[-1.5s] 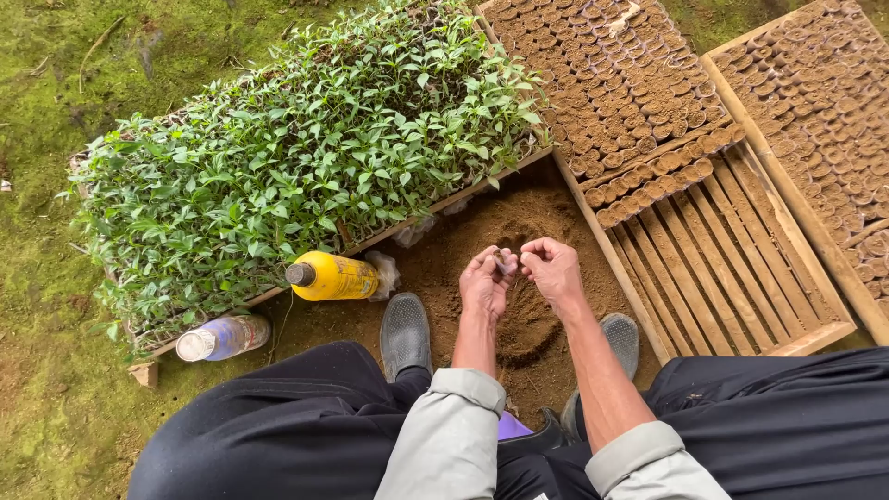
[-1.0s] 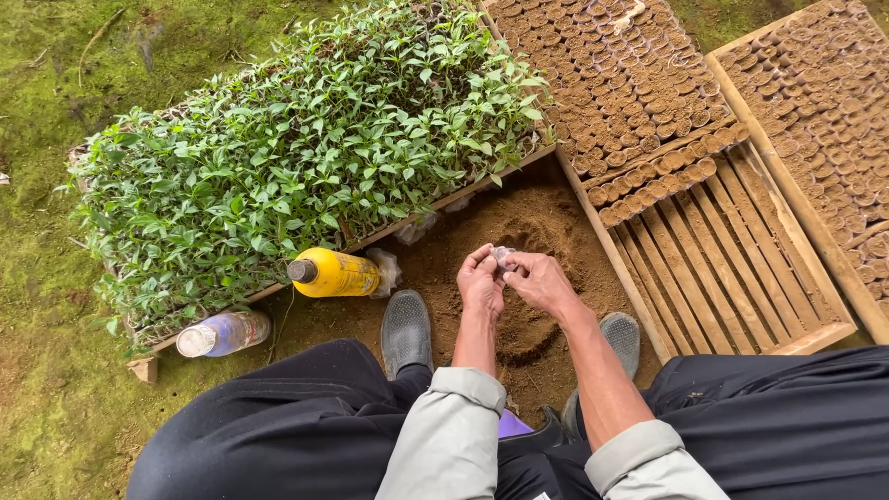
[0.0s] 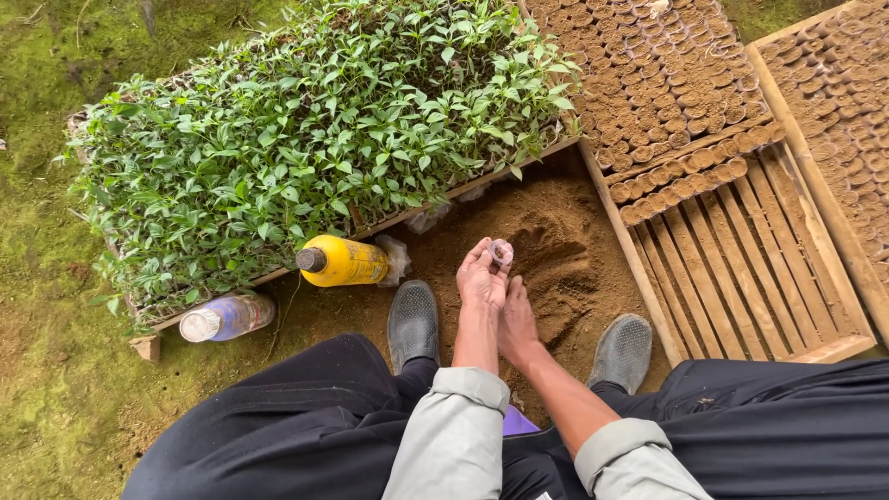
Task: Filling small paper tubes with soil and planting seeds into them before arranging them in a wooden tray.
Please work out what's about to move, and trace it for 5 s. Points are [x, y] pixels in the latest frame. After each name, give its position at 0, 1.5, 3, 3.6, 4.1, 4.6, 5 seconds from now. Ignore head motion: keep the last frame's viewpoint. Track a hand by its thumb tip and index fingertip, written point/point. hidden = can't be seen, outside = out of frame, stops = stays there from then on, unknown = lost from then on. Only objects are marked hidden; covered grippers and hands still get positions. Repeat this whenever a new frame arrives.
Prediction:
right hand: [489, 309]/[515, 275] [522, 247]/[516, 238] [514, 253]/[511, 247] [497, 317]/[506, 315] [528, 245]/[527, 246] [518, 248]/[515, 243] [519, 249]/[514, 245]

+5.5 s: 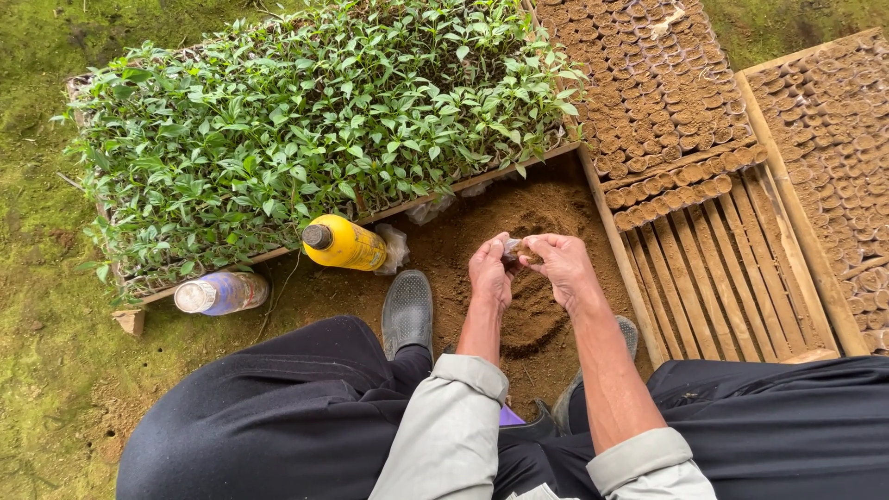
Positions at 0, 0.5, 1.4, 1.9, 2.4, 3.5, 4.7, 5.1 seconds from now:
right hand: [529, 243]/[525, 240] [527, 241]/[522, 238] [516, 260]/[510, 250] [512, 258]/[512, 249] [516, 257]/[516, 242] [523, 277]/[531, 284] [522, 248]/[512, 236] [517, 247]/[526, 237]

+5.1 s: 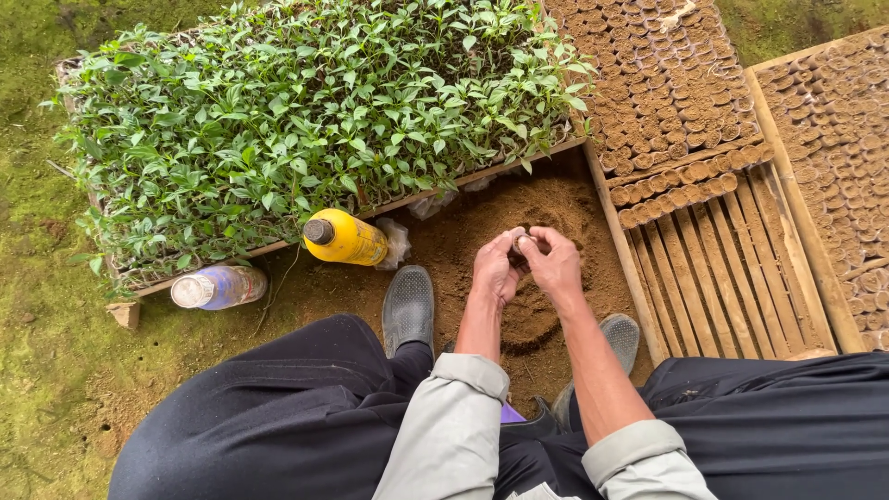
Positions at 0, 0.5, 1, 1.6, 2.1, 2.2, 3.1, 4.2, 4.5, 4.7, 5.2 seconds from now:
small translucent seedling tube: [520, 246] [505, 246] [514, 246] [500, 243] [508, 239] [507, 239] [517, 245] [507, 242] [512, 242] stops
left hand: [510, 230]/[519, 228] [486, 234]/[496, 228] [499, 233]/[503, 227] [483, 237]/[495, 231] [487, 232]/[503, 227] [488, 231]/[503, 227] [499, 231]/[510, 226] [488, 231]/[502, 226] [493, 230]/[505, 227] [496, 230]/[507, 228] [502, 227]/[514, 225]
right hand: [520, 242]/[528, 233] [526, 254]/[525, 247] [528, 239]/[524, 241] [548, 226]/[539, 239] [483, 311]/[485, 314] [494, 313]/[497, 308] [530, 237]/[525, 222] [501, 305]/[502, 305] [533, 239]/[537, 235] [522, 239]/[521, 235] [520, 231]/[525, 231]

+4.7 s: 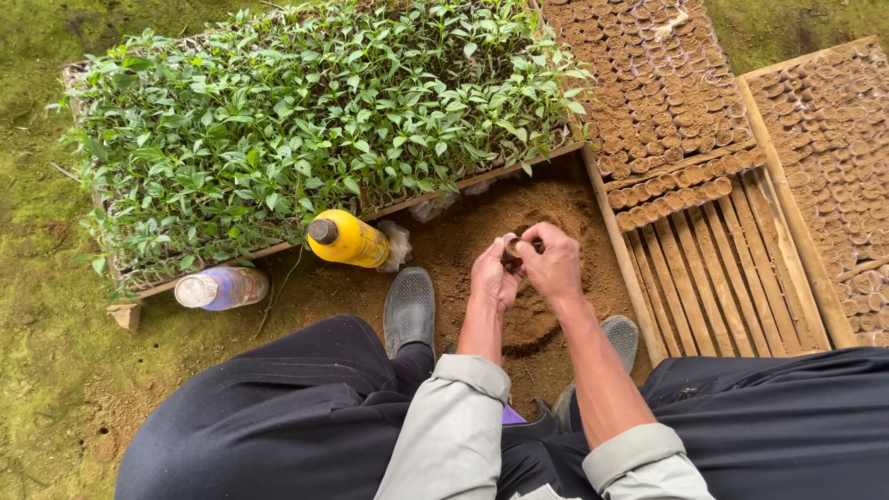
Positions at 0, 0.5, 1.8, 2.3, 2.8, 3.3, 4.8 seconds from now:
small translucent seedling tube: [513, 251] [517, 251] [525, 249] [527, 247] [534, 249] [529, 246] [553, 256]
left hand: [498, 237]/[508, 234] [504, 234]/[516, 231] [504, 237]/[521, 232] [508, 234]/[523, 229] [514, 234]/[525, 229] [511, 232]/[524, 227] [543, 227]/[561, 251]
right hand: [523, 245]/[523, 241] [522, 237]/[526, 238] [516, 310]/[522, 311] [526, 305]/[516, 294] [551, 245]/[547, 235] [556, 225]/[557, 218] [565, 244]/[564, 244]

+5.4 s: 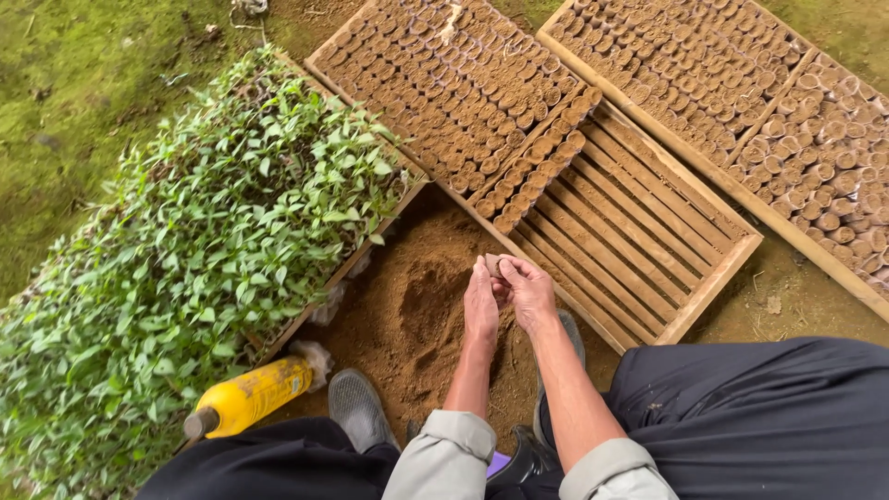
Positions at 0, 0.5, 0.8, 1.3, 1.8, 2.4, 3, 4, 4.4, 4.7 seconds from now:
small translucent seedling tube: [495, 268] [574, 184] [583, 147] [573, 145] [571, 145] [574, 144] [588, 135] stops
left hand: [482, 265]/[486, 260] [526, 263]/[494, 253] [524, 260]/[488, 247] [520, 260]/[490, 248] [516, 258]/[490, 247] [516, 261]/[495, 254] [513, 259]/[494, 251] [424, 316]/[431, 315] [391, 332]/[393, 327] [365, 346]/[365, 341]
right hand: [504, 260]/[503, 254] [586, 175]/[585, 174] [590, 142]/[587, 139] [573, 143]/[573, 141] [568, 140]/[570, 139] [570, 143]/[571, 138] [580, 126]/[580, 127] [463, 261]/[462, 259] [384, 288]/[385, 284] [353, 310]/[359, 309]

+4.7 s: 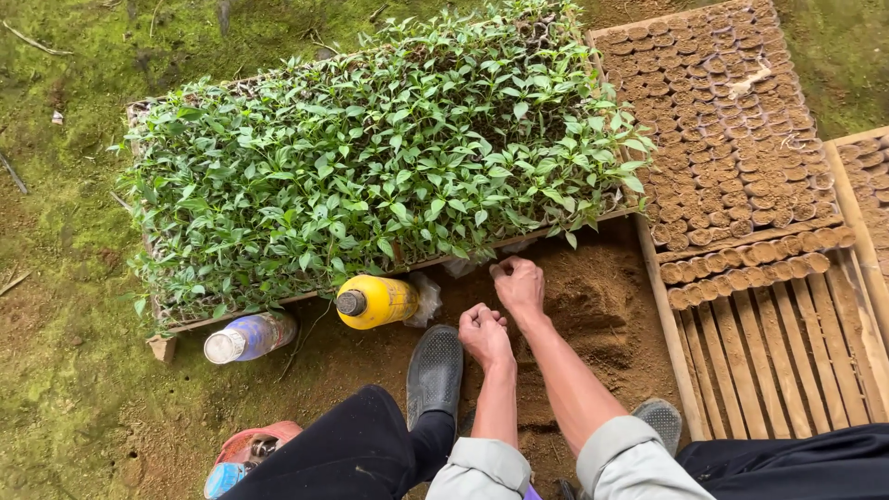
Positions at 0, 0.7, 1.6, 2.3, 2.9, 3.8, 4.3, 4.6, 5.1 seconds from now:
small translucent seedling tube: hidden [499, 264] [585, 306] [613, 319] [607, 327] [627, 328] [597, 326] [576, 316] [569, 313]
left hand: [484, 310]/[484, 305] [483, 308]/[483, 304] [576, 311]/[572, 313] [594, 337]/[585, 315] [595, 334]/[599, 330] [629, 338]/[626, 338] [586, 327]/[586, 327] [565, 319]/[564, 320] [560, 318]/[559, 319]
right hand: [493, 271]/[494, 273] [502, 279]/[498, 280] [599, 327]/[603, 318] [618, 321]/[617, 323] [607, 335]/[608, 340] [628, 328]/[630, 332] [602, 335]/[603, 333] [602, 323]/[614, 304] [548, 347]/[556, 333]

